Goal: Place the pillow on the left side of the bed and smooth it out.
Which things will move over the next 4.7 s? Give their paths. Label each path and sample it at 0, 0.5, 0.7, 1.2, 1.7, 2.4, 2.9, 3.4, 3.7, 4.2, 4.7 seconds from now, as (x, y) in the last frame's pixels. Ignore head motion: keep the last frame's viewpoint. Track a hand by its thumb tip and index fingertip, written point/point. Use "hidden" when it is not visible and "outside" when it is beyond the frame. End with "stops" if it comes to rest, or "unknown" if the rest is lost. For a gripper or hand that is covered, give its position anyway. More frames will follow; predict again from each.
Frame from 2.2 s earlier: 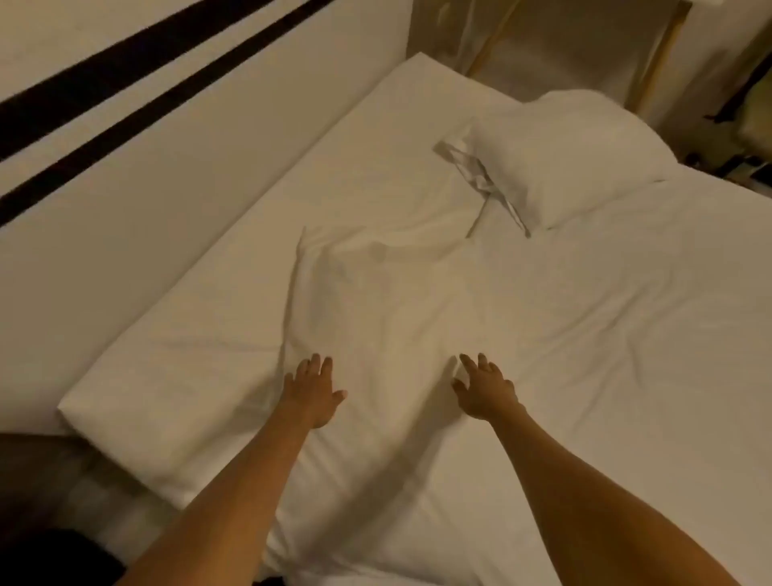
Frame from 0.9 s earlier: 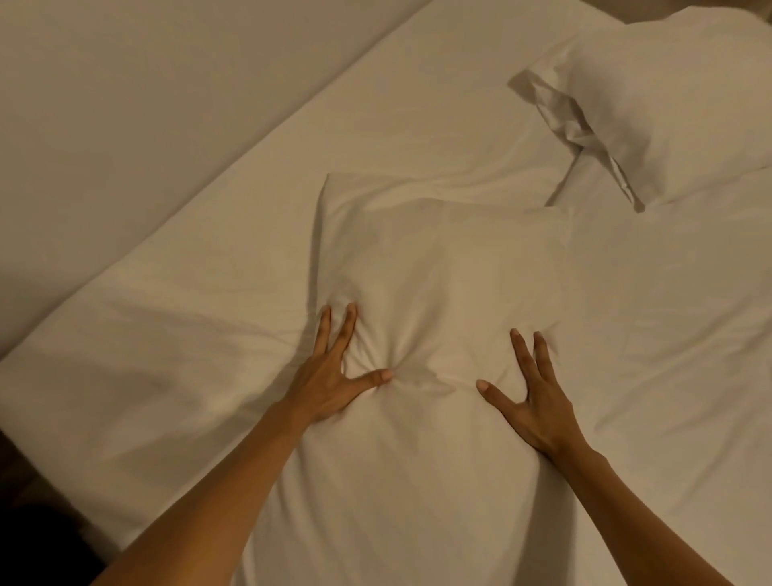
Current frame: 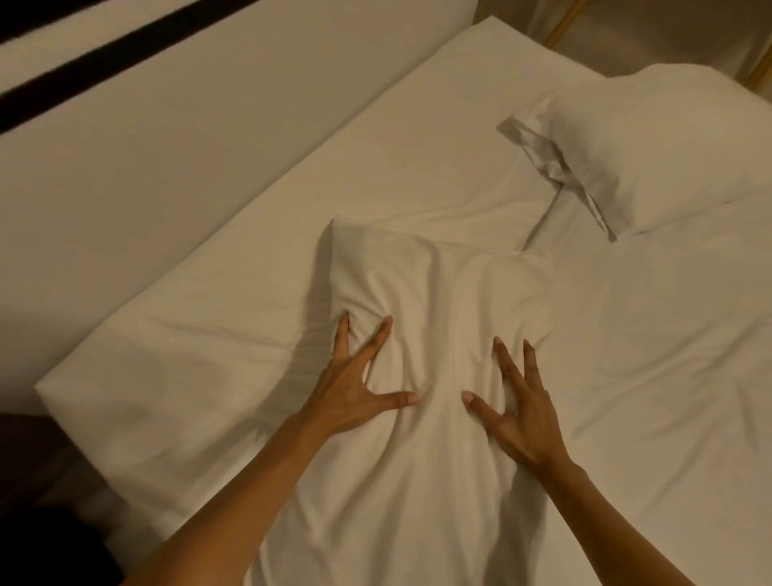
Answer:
white pillow: (425, 435) (412, 443) (381, 451) (282, 401) (272, 342) (279, 302) (286, 314) (297, 299) stops
left hand: (419, 401)/(388, 314) (395, 423)/(342, 284) (343, 454)/(261, 266) (139, 357)/(106, 199) (160, 248)/(181, 165) (231, 205)/(241, 159) (239, 228)/(238, 180) (305, 140)/(304, 107) (323, 190)/(328, 167) (285, 198)/(292, 173) (241, 226)/(251, 197)
right hand: (466, 394)/(499, 336) (476, 399)/(508, 294) (450, 412)/(487, 274) (264, 328)/(348, 211) (235, 258)/(321, 209) (265, 236)/(323, 218) (301, 271)/(344, 257) (364, 161)/(398, 147) (353, 218)/(377, 204) (333, 230)/(357, 213) (291, 252)/(319, 233)

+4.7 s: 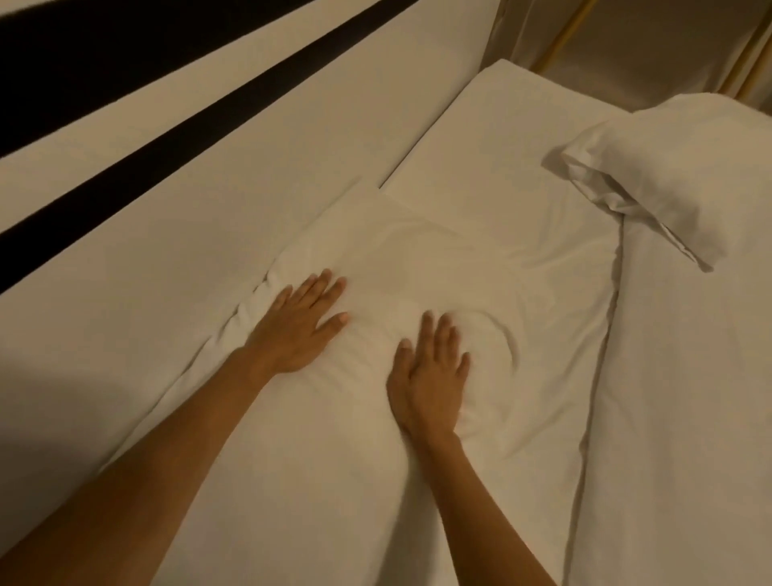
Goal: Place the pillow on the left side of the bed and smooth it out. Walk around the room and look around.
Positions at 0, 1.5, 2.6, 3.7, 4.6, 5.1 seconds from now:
left hand: (347, 313)/(343, 272) (157, 552)/(160, 450) unknown
right hand: (414, 339)/(439, 309) outside/(434, 567) unknown

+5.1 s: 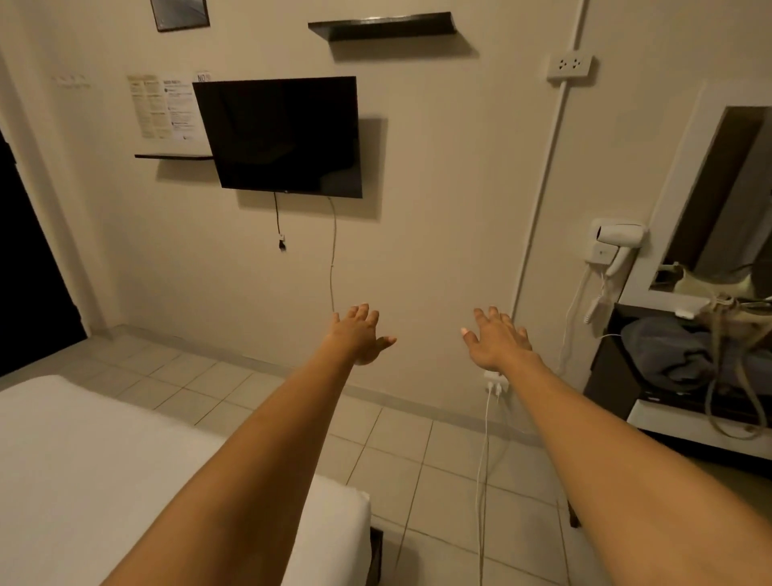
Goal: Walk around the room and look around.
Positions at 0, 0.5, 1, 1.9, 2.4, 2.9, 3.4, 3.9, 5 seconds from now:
left hand: (393, 336)/(374, 306) (413, 280)/(396, 262) (389, 248)/(374, 236) (311, 243)/(291, 236) (231, 230)/(209, 223) (175, 228)/(153, 221) (120, 225)/(97, 220) (46, 215)/(20, 210) outside
right hand: (465, 329)/(479, 308) (461, 271)/(469, 257) (424, 243)/(429, 235) (335, 234)/(331, 228) (258, 222)/(255, 216) (198, 215)/(195, 209) (143, 214)/(139, 209) (74, 206)/(71, 201) outside

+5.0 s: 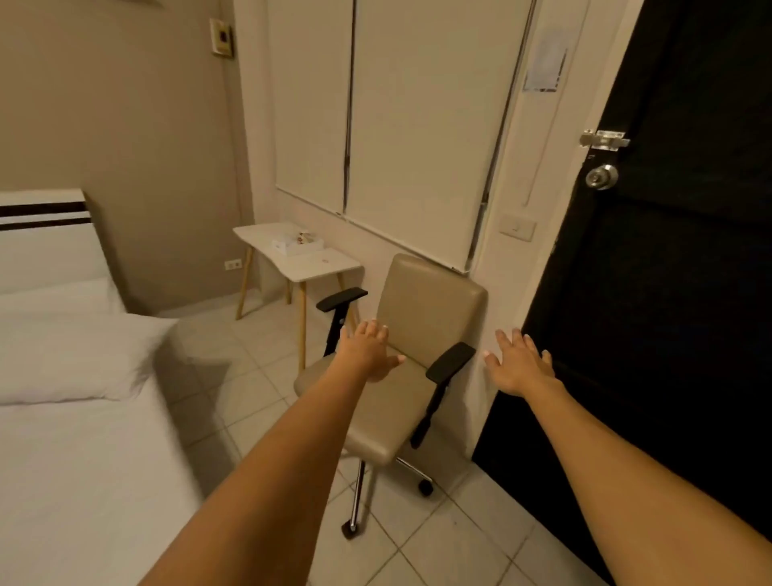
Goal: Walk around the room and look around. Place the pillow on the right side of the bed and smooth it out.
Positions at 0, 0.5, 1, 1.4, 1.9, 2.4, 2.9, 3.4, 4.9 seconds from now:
left hand: (403, 353)/(383, 320) (319, 274)/(302, 253) (257, 252)/(237, 238) (211, 236)/(188, 226) (141, 222)/(116, 213) (80, 219)/(50, 213) (33, 243)/outside (27, 308)/outside (34, 359)/outside
right hand: (485, 349)/(500, 327) (386, 270)/(396, 256) (317, 239)/(323, 229) (264, 222)/(267, 213) (192, 204)/(195, 197) (133, 201)/(134, 195) (76, 222)/(69, 217) (62, 276)/(53, 274) (64, 327)/(49, 320)

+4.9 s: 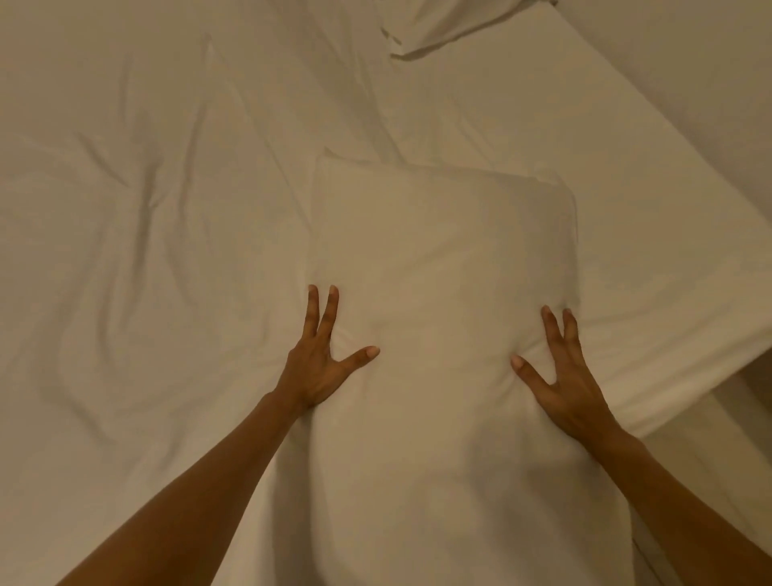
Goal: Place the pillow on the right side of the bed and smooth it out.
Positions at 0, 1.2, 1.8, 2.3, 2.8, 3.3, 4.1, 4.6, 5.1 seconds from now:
white pillow: (452, 387) (439, 398) (475, 365) (582, 281) (638, 232) (575, 213) (555, 202) (543, 210) (531, 194)
left hand: (381, 350)/(332, 281) (408, 367)/(383, 285) (453, 283)/(392, 136) unknown
right hand: (514, 361)/(544, 303) (490, 373)/(508, 314) (622, 300)/(682, 174) outside outside outside (649, 51)/(641, 21) (651, 50)/(645, 22) outside

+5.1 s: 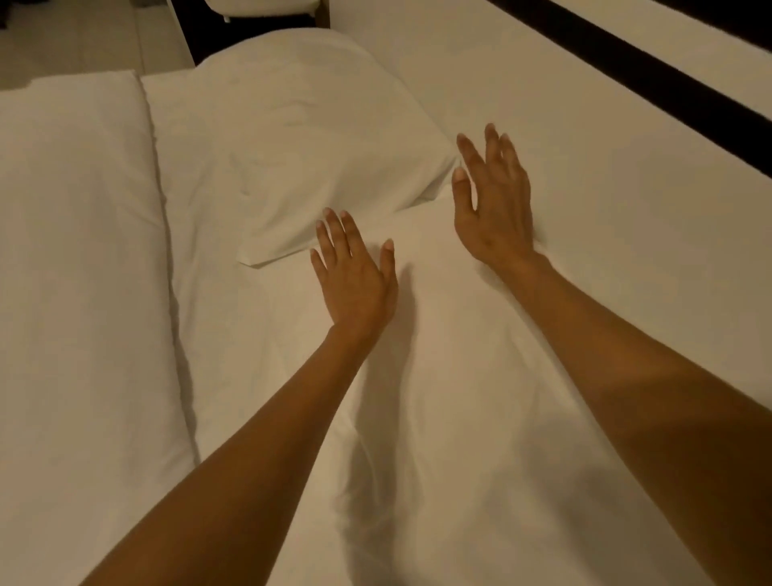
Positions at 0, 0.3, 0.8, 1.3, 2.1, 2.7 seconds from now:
left hand: (384, 241)/(337, 211) (393, 279)/(358, 255) (405, 311)/(362, 283) (430, 387)/(389, 345) outside/(504, 522) outside
right hand: (461, 169)/(465, 136) (436, 250)/(438, 226) (452, 267)/(456, 238) (536, 325)/(535, 294) (674, 499)/(686, 438) outside

